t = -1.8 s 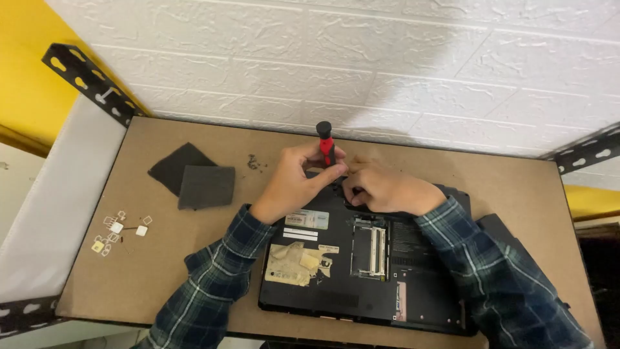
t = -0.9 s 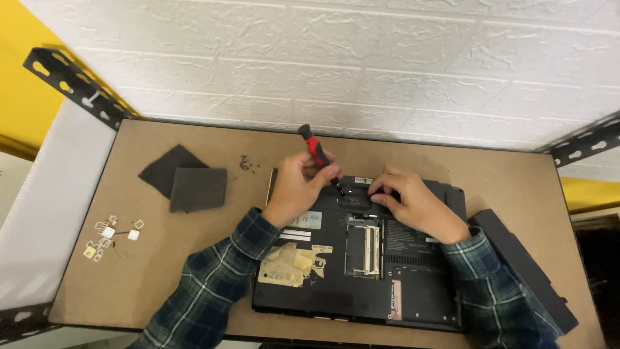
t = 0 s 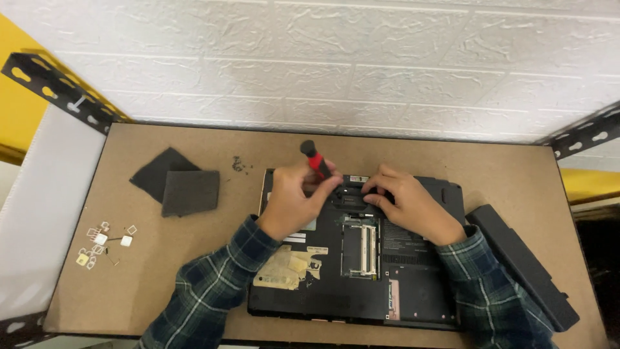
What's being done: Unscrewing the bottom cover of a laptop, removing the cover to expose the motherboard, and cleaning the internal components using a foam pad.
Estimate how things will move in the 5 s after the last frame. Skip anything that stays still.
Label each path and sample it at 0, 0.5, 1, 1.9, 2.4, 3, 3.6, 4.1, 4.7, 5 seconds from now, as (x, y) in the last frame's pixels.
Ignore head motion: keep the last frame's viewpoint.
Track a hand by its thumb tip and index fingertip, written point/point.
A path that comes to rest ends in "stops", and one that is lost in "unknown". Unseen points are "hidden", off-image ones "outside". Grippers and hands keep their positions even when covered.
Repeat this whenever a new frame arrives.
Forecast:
red and black screwdriver: (320, 168) (342, 182) (352, 186) (360, 187) (356, 183) (356, 186) (324, 157) (322, 158) (316, 159) (317, 158)
left hand: (341, 182)/(336, 168) (351, 193)/(348, 182) (368, 205)/(357, 178) (364, 205)/(366, 199) (365, 197)/(362, 193) (373, 203)/(349, 189) (343, 171)/(338, 156) (341, 171)/(337, 157) (333, 163)/(328, 155) (333, 159)/(328, 156)
right hand: (367, 197)/(361, 192) (368, 198)/(361, 189) (338, 184)/(335, 168) (350, 184)/(339, 146) (363, 175)/(344, 141) (347, 183)/(346, 144) (392, 174)/(379, 146) (356, 205)/(353, 189) (363, 206)/(359, 192) (363, 205)/(360, 193)

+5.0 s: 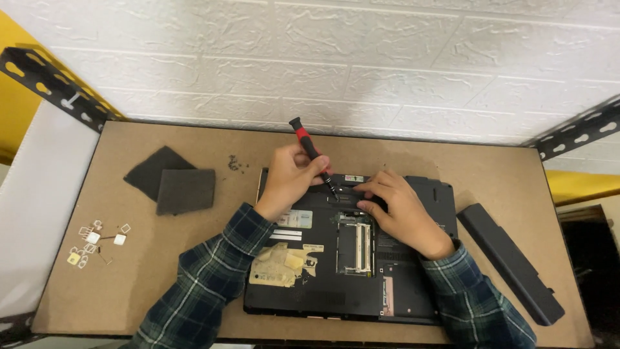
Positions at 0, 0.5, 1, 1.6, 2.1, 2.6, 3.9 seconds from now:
red and black screwdriver: (314, 156) (311, 156) (317, 161) (312, 161) (312, 162) (261, 160) (187, 248)
black laptop bottom cover: (350, 247) (350, 247) (350, 247) (350, 247) (350, 247) (350, 247) (356, 260)
left hand: (329, 157)/(324, 154) (328, 161)/(321, 155) (331, 162)/(326, 158) (327, 162)/(321, 157) (328, 163)/(323, 157) (282, 163)/(281, 155) (297, 270)/(251, 234)
right hand: (359, 203)/(355, 191) (360, 204)/(356, 191) (358, 205)/(354, 193) (376, 196)/(368, 188) (412, 154)/(412, 144) (385, 153)/(387, 154) (435, 273)/(453, 244)

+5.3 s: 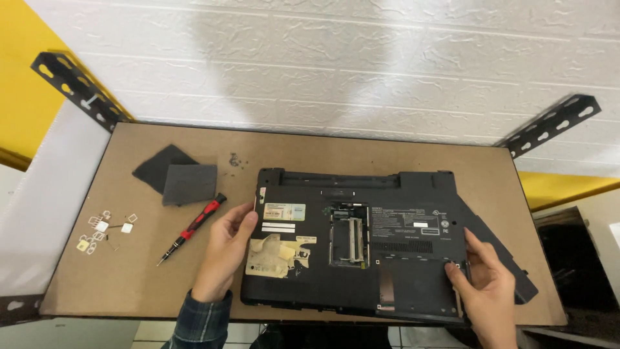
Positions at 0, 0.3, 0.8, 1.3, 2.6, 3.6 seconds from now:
black laptop bottom cover: (355, 244) (351, 245) (351, 243) (356, 248) (316, 238) (350, 203)
left hand: (256, 215)/(258, 202) (263, 216)/(262, 204) (271, 219)/(271, 198) (274, 227)/(276, 209) outside/(241, 333) (242, 207)/(243, 170)
right hand: (451, 264)/(466, 228) (445, 264)/(459, 230) (442, 270)/(460, 236) (451, 278)/(467, 245) (470, 132)/(415, 145) (455, 225)/(444, 199)

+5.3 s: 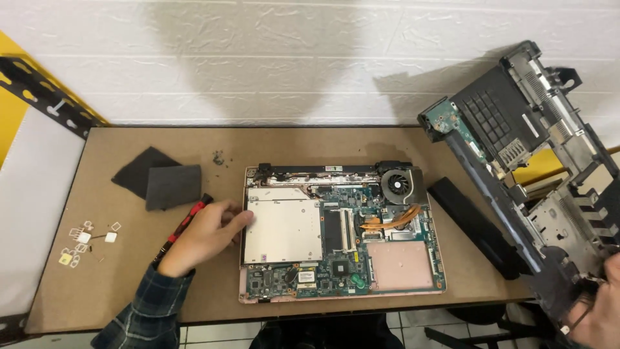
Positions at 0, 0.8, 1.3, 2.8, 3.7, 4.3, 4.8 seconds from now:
black laptop bottom cover: hidden (499, 214) (544, 198) (505, 211) (484, 213) (482, 210) (475, 208)
long black laptop battery: (475, 228) (475, 228) (475, 228) (385, 206) (369, 205) (318, 142) (320, 146)
left hand: (254, 216)/(250, 218) (239, 220)/(227, 218) (415, 209)/(416, 209) (359, 196)/(386, 187) (346, 202)/(371, 179) (308, 158)/(299, 134) (309, 146)/(301, 116)

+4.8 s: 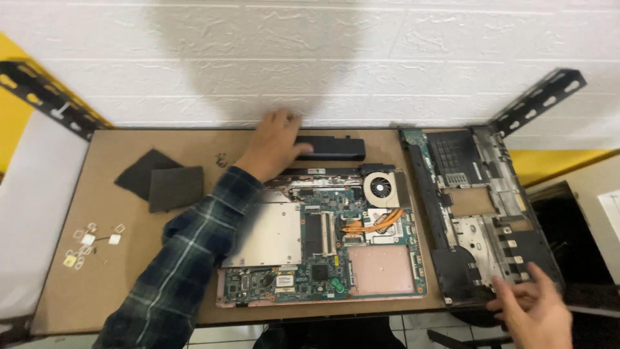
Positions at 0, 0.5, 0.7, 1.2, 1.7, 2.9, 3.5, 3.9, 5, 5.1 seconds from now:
red and black screwdriver: (186, 229) (186, 229) (186, 229) (186, 229) (190, 224) (456, 256) stops
gray foam pad: (176, 188) (176, 188) (173, 187) (179, 169) (204, 164) (179, 145) (260, 236) (181, 204) (251, 215) (251, 216)
left hand: (307, 149)/(298, 119) (149, 187)/(140, 179) (168, 196)/(137, 174) (168, 177)/(167, 162) (200, 232)/(179, 224) (186, 159)/(171, 161) (232, 254)/(270, 220) (173, 226)/(174, 185) (252, 224)/(254, 227) (245, 221)/(244, 235)
right hand: (510, 265)/(544, 248) (452, 252)/(453, 242) (440, 251)/(441, 242) (438, 250)/(436, 243) (434, 250)/(431, 243) (449, 263)/(444, 249) stops

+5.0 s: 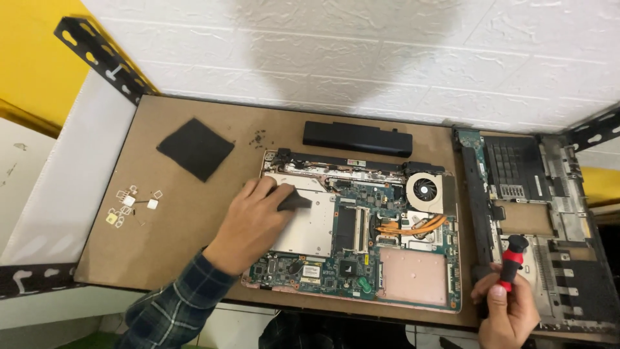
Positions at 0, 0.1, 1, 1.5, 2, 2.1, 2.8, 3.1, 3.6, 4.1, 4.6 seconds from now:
gray foam pad: (290, 201) (290, 202) (311, 230) (420, 276) (429, 289) (447, 279) (423, 246) (454, 190) (455, 182) (452, 188) (484, 173)
left hand: (290, 210)/(291, 213) (283, 206)/(281, 221) (302, 239)/(319, 232) (443, 287)/(443, 272) (440, 297)/(446, 283) (458, 288)/(459, 275) (412, 261)/(424, 239) (421, 210)/(458, 177) (466, 193)/(476, 182) (464, 207)/(460, 207) (468, 177)/(501, 175)

